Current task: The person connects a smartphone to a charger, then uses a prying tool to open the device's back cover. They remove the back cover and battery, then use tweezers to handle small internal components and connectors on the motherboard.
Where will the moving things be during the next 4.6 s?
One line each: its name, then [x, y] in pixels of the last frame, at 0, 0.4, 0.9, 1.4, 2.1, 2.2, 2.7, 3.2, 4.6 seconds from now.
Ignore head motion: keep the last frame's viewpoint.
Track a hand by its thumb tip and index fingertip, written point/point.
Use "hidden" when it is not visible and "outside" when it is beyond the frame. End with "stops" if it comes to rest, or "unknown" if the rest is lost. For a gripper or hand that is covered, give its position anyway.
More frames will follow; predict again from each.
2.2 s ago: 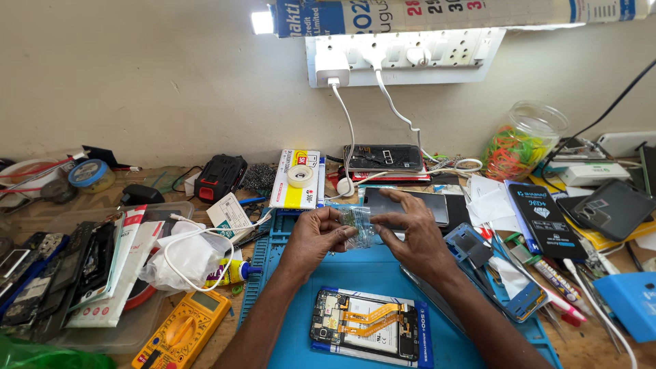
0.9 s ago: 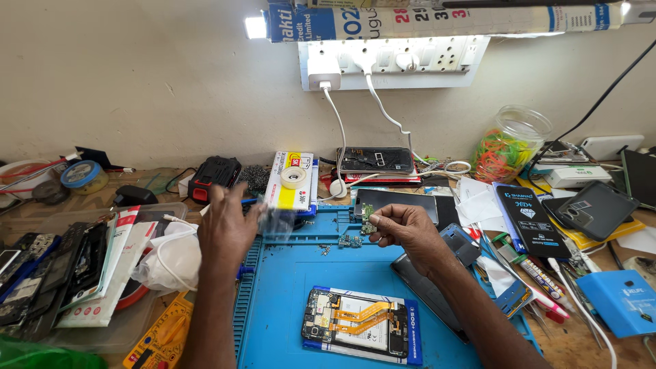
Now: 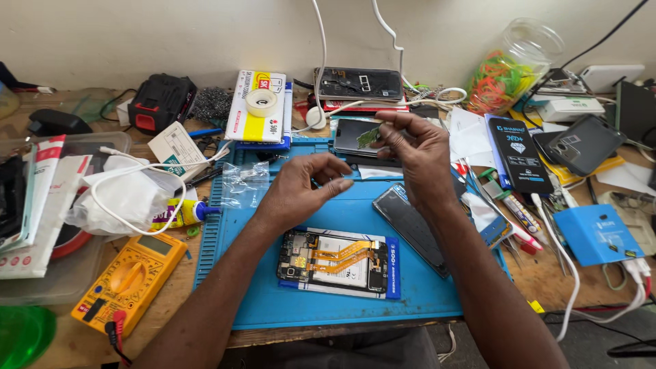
small green circuit board: [369, 136] [427, 182] [405, 258] [401, 256] [384, 257] stops
left hand: [351, 186]/[348, 178] [370, 257]/[373, 235] [363, 248]/[372, 248] [368, 267]/[381, 263] [367, 267]/[373, 265] [366, 267]/[372, 265] [361, 266]/[374, 265] [360, 265]/[374, 265] [366, 269]/[393, 227]
right hand: [383, 130]/[381, 115] [437, 174]/[432, 161] [415, 253]/[408, 240] [411, 253]/[406, 238] [394, 257]/[389, 243] [393, 257]/[387, 243] [391, 259]/[387, 245] [390, 255]/[386, 242] [394, 270]/[393, 247]

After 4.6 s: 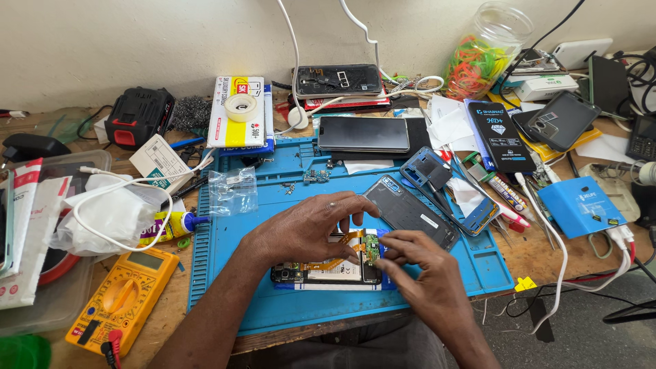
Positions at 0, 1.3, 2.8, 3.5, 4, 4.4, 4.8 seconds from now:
small green circuit board: [371, 250] [372, 248] [374, 178] [372, 184] [368, 183] [372, 185] [365, 185]
opened smartphone with orange flex cables: [327, 264] [327, 264] [363, 227] [361, 234] stops
left hand: [354, 264]/[377, 221] [343, 273]/[353, 237] [364, 199]/[363, 194] [366, 210]/[360, 202] [362, 211]/[357, 204] [364, 212]/[355, 209] [347, 192]/[356, 201]
right hand: [383, 263]/[380, 240] [395, 250]/[389, 231] [379, 216]/[399, 163] [366, 187]/[361, 173] [363, 187]/[358, 178] [360, 189]/[357, 182] [377, 186]/[366, 173]

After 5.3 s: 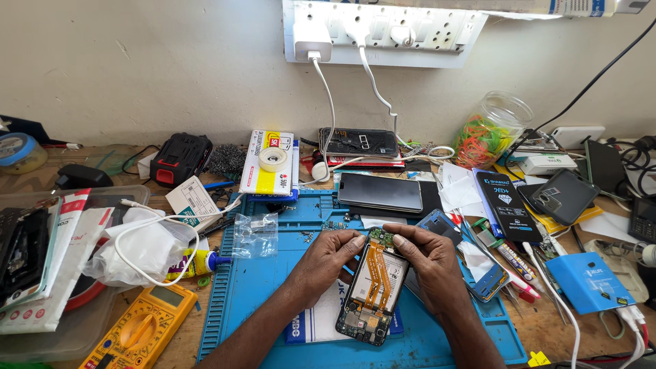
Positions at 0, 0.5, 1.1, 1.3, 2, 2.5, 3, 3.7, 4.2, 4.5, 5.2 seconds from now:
small green circuit board: [381, 238] [379, 238] [385, 237] [386, 236] [379, 237] [385, 241] [385, 240] [387, 241] [379, 238] [367, 245] [366, 262]
opened smartphone with orange flex cables: [373, 287] [372, 287] [372, 289] [371, 287] [371, 288] [370, 288] [371, 289] [371, 289] [367, 286] [345, 293] [336, 304]
left hand: [361, 237]/[373, 252] [361, 240]/[372, 252] [366, 241]/[366, 260] [365, 241]/[366, 260] [365, 241]/[370, 255] [364, 241]/[369, 254] [363, 237]/[367, 254] [364, 237]/[366, 254] [358, 233]/[367, 242] [352, 240]/[355, 253] [350, 251]/[347, 270]
right hand: [396, 241]/[385, 228] [393, 242]/[385, 228] [377, 240]/[377, 228] [376, 239]/[376, 229] [381, 240]/[377, 228] [382, 247]/[378, 235] [382, 245]/[376, 235] [381, 246]/[375, 236] [422, 224]/[420, 208] [483, 266]/[479, 252] [525, 298]/[523, 287]

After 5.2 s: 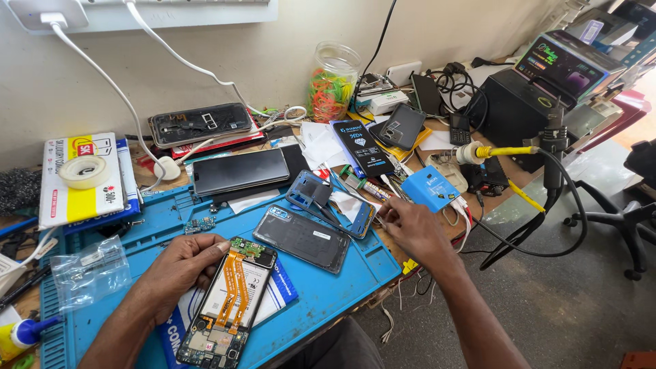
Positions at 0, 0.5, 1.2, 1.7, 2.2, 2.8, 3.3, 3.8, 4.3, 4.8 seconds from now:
blue phone mid-frame: [330, 204] [330, 204] [345, 159] stops
metal tweezers: hidden hidden hidden hidden [387, 218] [289, 203] [260, 199] stops
left hand: [226, 245]/[230, 265] [230, 245]/[236, 262] [230, 246]/[237, 262] [232, 245]/[238, 259] stops
right hand: [389, 225]/[387, 216] [354, 233]/[359, 194] [346, 169]/[347, 156] [341, 181]/[350, 182] [394, 208]/[391, 199] [283, 215]/[283, 202] [247, 221]/[250, 211] [245, 225]/[249, 215] [243, 224]/[248, 212] [244, 221]/[248, 210]

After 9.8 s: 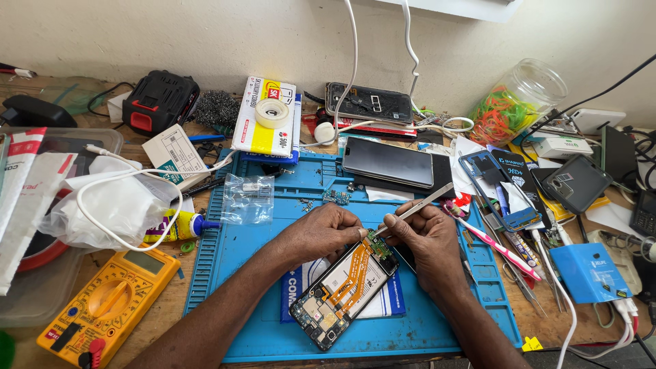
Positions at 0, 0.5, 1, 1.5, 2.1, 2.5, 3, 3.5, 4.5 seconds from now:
opened smartphone with orange flex cables: [343, 291] [343, 291] [343, 291] [342, 291] [342, 290] [343, 290] [346, 282] [335, 284] [328, 289]
metal tweezers: [414, 209] [416, 212] [415, 211] [414, 211] [414, 212] [415, 211] [412, 202] [393, 293] [386, 300]
right hand: [389, 221]/[395, 214] [388, 226]/[395, 218] [388, 225]/[393, 219] [389, 225]/[394, 217] [387, 226]/[392, 220] [388, 224]/[394, 218] [398, 223]/[410, 188] [401, 262]/[402, 244] [367, 244]/[364, 239]

